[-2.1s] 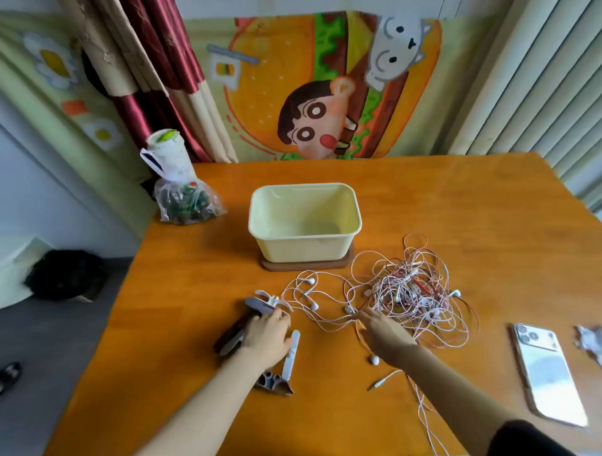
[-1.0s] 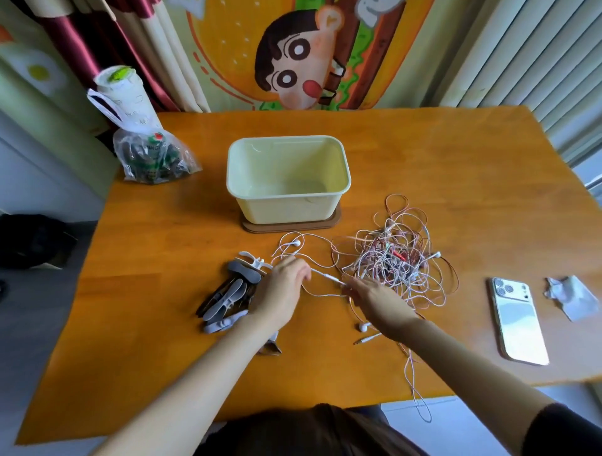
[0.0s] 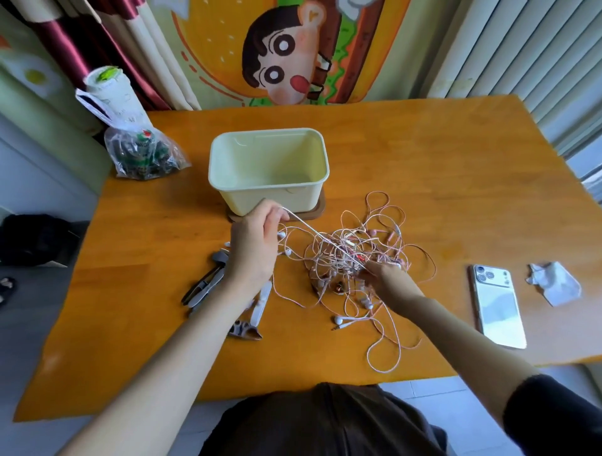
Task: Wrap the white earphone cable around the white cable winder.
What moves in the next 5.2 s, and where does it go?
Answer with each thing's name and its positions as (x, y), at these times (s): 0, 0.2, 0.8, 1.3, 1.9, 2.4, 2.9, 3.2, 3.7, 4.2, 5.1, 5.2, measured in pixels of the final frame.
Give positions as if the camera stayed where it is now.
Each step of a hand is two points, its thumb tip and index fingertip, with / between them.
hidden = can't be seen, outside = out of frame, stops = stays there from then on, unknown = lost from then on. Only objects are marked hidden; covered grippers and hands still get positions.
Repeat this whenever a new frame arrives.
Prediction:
white earphone cable: (320, 237) (322, 236) (361, 233) (332, 209) (355, 232) (336, 238) (353, 267) (335, 273) (352, 279) (341, 261) (345, 263) (349, 270)
left hand: (272, 205)/(287, 215) (260, 240)/(267, 245) (357, 220)/(354, 242) (271, 202)/(285, 214) (348, 225)/(348, 234) (305, 242)/(315, 254) (334, 276)/(335, 278) (295, 281)/(301, 301) (337, 281)/(334, 296) (310, 269)/(317, 288) (309, 268)/(312, 288) (321, 269)/(321, 287)
right hand: (362, 272)/(364, 277) (376, 249)/(369, 255) (366, 224)/(362, 229) (393, 229)/(385, 239) (362, 228)/(361, 236) (401, 244)/(404, 225) (388, 258)/(373, 264) (445, 266)/(443, 260) (369, 265)/(364, 274) (426, 252)/(423, 232) (434, 247)/(429, 235) (397, 262)/(394, 230)

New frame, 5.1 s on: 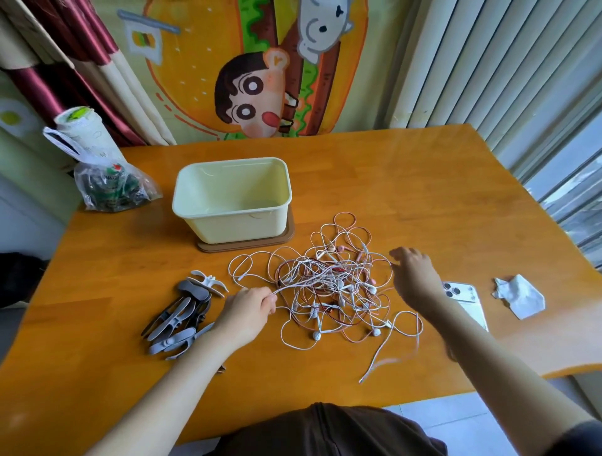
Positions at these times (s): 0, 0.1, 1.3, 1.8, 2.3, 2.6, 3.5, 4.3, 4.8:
white earphone cable: (306, 284) (310, 291) (305, 318) (298, 297) (287, 290) (283, 288) (283, 280) (291, 285) (286, 282)
white cable winder: hidden hidden (218, 331) (243, 310) (263, 285) (260, 282) (263, 284) (263, 289) (261, 283)
left hand: (270, 291)/(273, 312) (282, 292)/(282, 310) (234, 331)/(219, 320) (255, 314)/(248, 322) (289, 289)/(293, 290) (290, 286)/(289, 282) (286, 283)/(296, 282) (284, 280)/(293, 283) (290, 281)/(294, 284)
right hand: (394, 265)/(390, 253) (358, 281)/(354, 249) (308, 305)/(309, 315) (305, 285)/(304, 293) (291, 281)/(287, 283) (292, 281)/(288, 283) (295, 280)/(295, 277) (290, 289)/(293, 281) (292, 275)/(293, 277)

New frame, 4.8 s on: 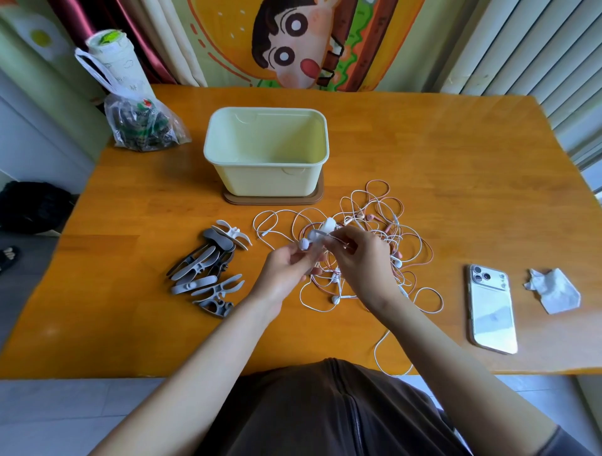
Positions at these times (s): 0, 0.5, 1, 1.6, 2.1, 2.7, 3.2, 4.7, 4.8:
left hand: (322, 241)/(325, 246) (322, 241)/(327, 245) (320, 244)/(325, 247) (326, 246)/(326, 245) (318, 232)/(325, 239) (315, 233)/(325, 239) (321, 232)/(332, 240) (314, 229)/(303, 214) (317, 229)/(320, 215)

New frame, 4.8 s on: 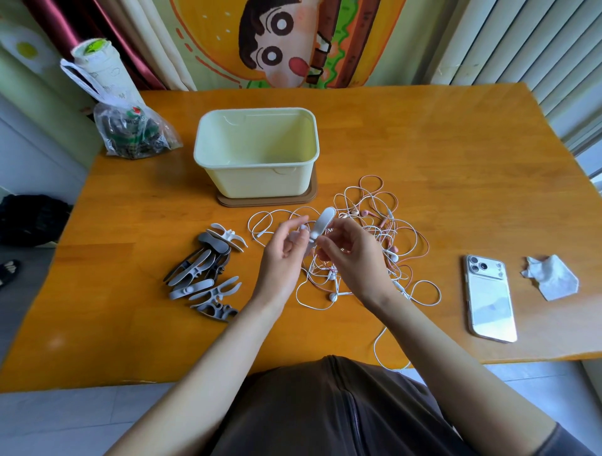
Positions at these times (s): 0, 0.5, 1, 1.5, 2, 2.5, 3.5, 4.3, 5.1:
white earphone cable: (313, 242) (313, 242) (313, 245) (312, 246) (332, 241) (330, 232) (308, 240) (334, 230) (312, 237)
white cable winder: (321, 227) (315, 229) (315, 234) (311, 235) (324, 254) (324, 231) (298, 220) (327, 233) (307, 224)
left hand: (308, 228)/(310, 213) (309, 240)/(315, 228) (305, 237)/(306, 231) (307, 240)/(310, 236) (321, 253)/(326, 249) (320, 229)/(328, 221) (292, 219)/(297, 216) (326, 241)/(329, 232) (303, 225)/(306, 222)
right hand: (319, 237)/(321, 230) (316, 240)/(316, 226) (316, 242)/(319, 238) (316, 249)/(315, 248) (341, 222)/(343, 219) (336, 221)/(338, 226) (314, 250)/(304, 260) (340, 214)/(345, 227) (317, 242)/(315, 253)

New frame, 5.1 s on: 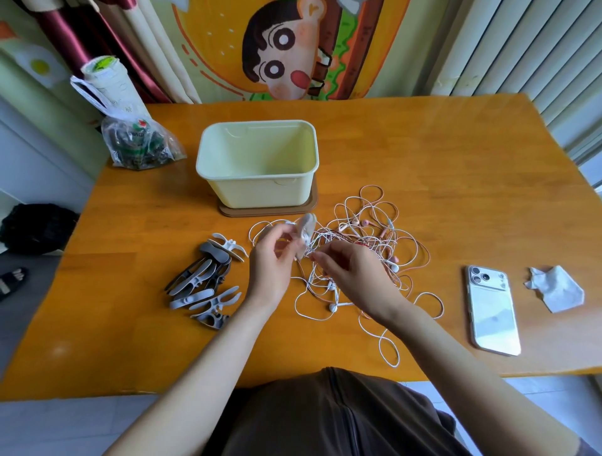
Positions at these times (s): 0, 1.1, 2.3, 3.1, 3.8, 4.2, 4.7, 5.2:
white earphone cable: (309, 248) (334, 224) (349, 247) (322, 228) (331, 252) (346, 255) (350, 253) (326, 230)
white cable winder: (305, 235) (328, 220) (343, 250) (314, 219) (325, 246) (342, 261) (346, 256) (319, 224)
left hand: (302, 235)/(304, 233) (324, 224)/(329, 216) (342, 258)/(344, 249) (308, 221)/(313, 217) (319, 246)/(322, 240) (339, 262)/(344, 255) (342, 262)/(348, 253) (314, 226)/(319, 217)
right hand: (315, 252)/(313, 264) (344, 227)/(346, 248) (356, 235)/(356, 244) (342, 248)/(336, 262) (336, 252)/(342, 263) (345, 241)/(357, 244) (349, 231)/(361, 243) (342, 248)/(340, 263)

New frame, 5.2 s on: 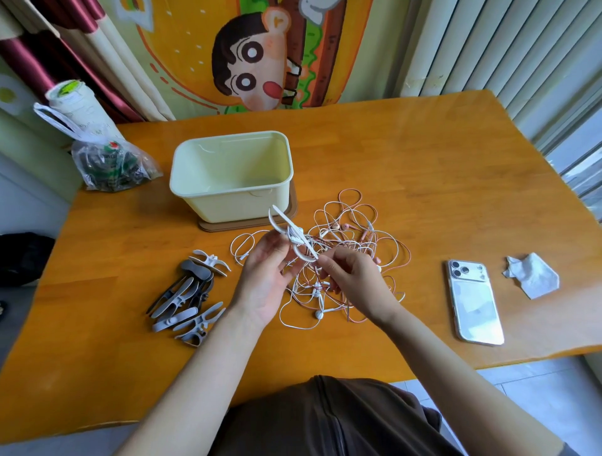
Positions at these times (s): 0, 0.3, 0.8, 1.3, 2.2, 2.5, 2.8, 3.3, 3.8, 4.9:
white earphone cable: (300, 240) (299, 246) (314, 264) (316, 252) (286, 240) (297, 252) (305, 260) (317, 268) (318, 254) (319, 265)
white cable winder: (293, 234) (292, 236) (308, 265) (312, 249) (278, 235) (294, 245) (301, 259) (313, 270) (317, 252) (315, 266)
left hand: (288, 236)/(292, 228) (289, 237)/(292, 233) (297, 270)/(303, 262) (306, 253)/(309, 242) (276, 235)/(279, 233) (289, 247)/(293, 244) (292, 262)/(294, 255) (306, 275)/(311, 267) (311, 256)/(315, 245) (306, 268)/(310, 261)
right hand: (318, 256)/(316, 271) (314, 261)/(308, 272) (326, 252)/(324, 255) (327, 256)/(324, 262) (313, 265)/(306, 279) (311, 266)/(299, 279) (324, 247)/(314, 265) (328, 243)/(327, 253) (327, 245)/(329, 263) (336, 247)/(330, 252)

